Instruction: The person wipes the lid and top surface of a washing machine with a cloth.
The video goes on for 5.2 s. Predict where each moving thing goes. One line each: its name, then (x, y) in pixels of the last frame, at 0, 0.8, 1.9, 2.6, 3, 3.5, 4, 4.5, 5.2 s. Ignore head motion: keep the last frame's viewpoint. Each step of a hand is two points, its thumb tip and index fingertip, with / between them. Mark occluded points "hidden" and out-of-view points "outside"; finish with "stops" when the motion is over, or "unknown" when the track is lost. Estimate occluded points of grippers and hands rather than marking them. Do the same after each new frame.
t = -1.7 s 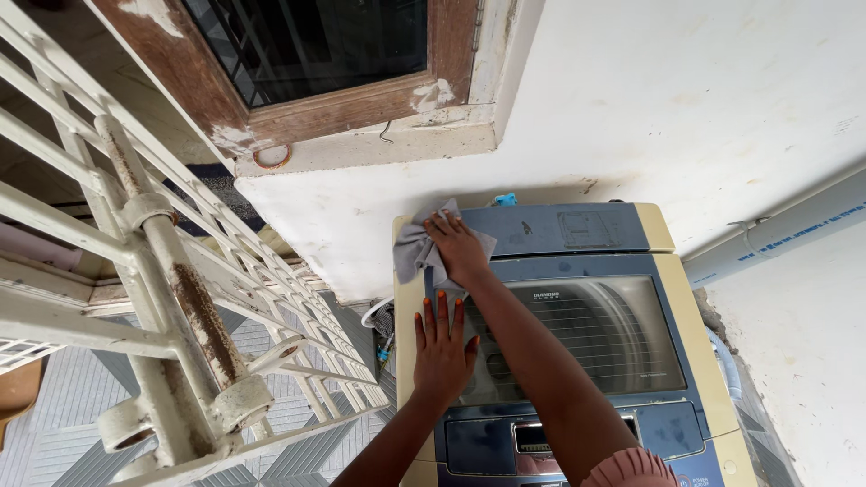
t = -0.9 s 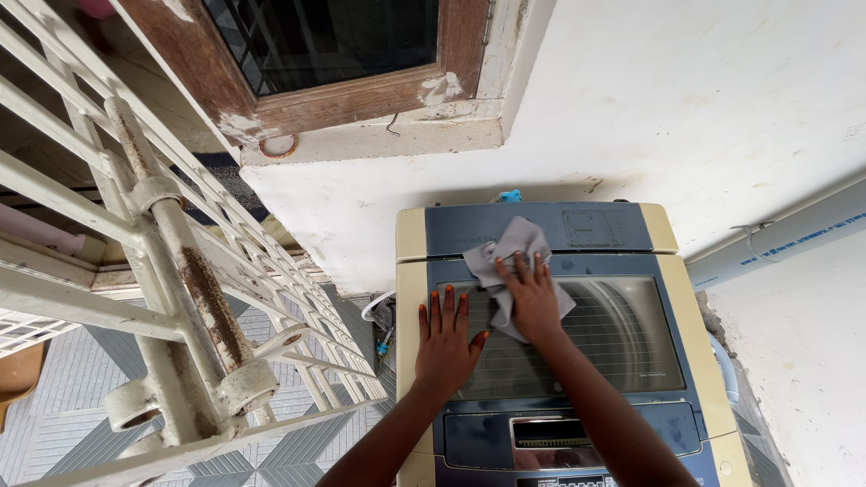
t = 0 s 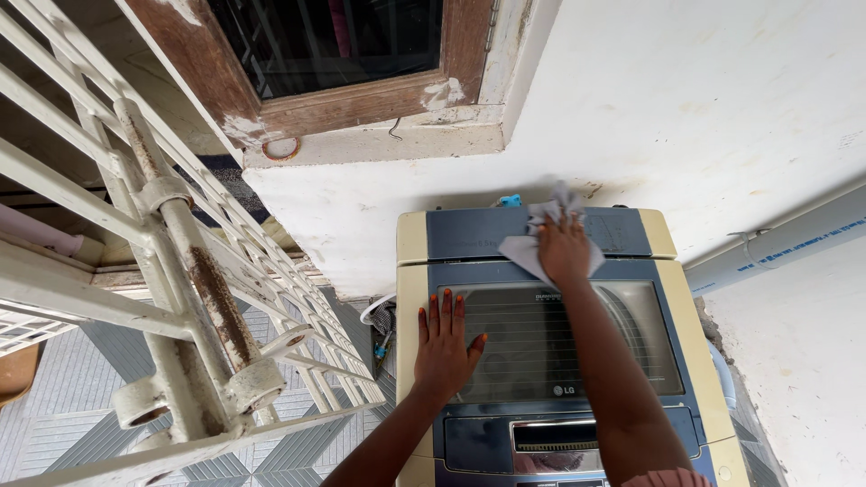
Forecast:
grey cloth: (552, 239) (519, 281) (633, 252) (478, 278) (502, 230) (614, 244) (522, 288) (505, 241) (623, 255)
left hand: (484, 337)/(455, 298) (484, 336)/(456, 296) (485, 335)/(459, 298) (462, 327)/(439, 293) (467, 330)/(442, 295) (472, 329)/(446, 295) stops
right hand: (543, 228)/(549, 214) (489, 313)/(497, 282) (608, 244)/(630, 234) (457, 307)/(454, 280) (479, 231)/(487, 211) (589, 238)/(607, 223) (499, 304)/(513, 278) (480, 246)/(489, 225) (597, 247)/(619, 235)

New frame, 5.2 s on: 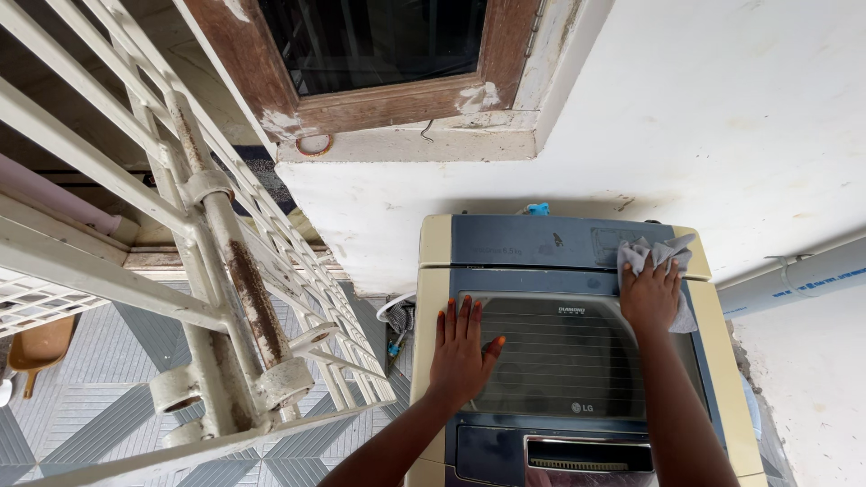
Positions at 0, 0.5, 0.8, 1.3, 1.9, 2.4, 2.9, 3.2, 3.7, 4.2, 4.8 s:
grey cloth: (656, 275) (525, 307) (491, 273) (494, 238) (663, 249) (679, 275) (521, 282) (459, 260) (453, 228) (475, 300) (471, 329)
left hand: (501, 341)/(473, 303) (494, 339)/(466, 300) (494, 339)/(463, 299) (497, 342)/(467, 301) (517, 368)/(498, 321) (513, 359)/(491, 316) (496, 345)/(474, 310) (481, 340)/(456, 304) (481, 332)/(455, 298) (470, 335)/(447, 301) (458, 348)/(446, 324)
right hand: (629, 265)/(654, 254) (497, 336)/(506, 304) (465, 302)/(464, 270) (467, 244)/(473, 223) (643, 240)/(658, 228) (661, 259)/(680, 252) (492, 282)/(506, 261) (432, 275)/(435, 250) (428, 235)/(434, 215) (452, 339)/(443, 304) (443, 370)/(433, 325)

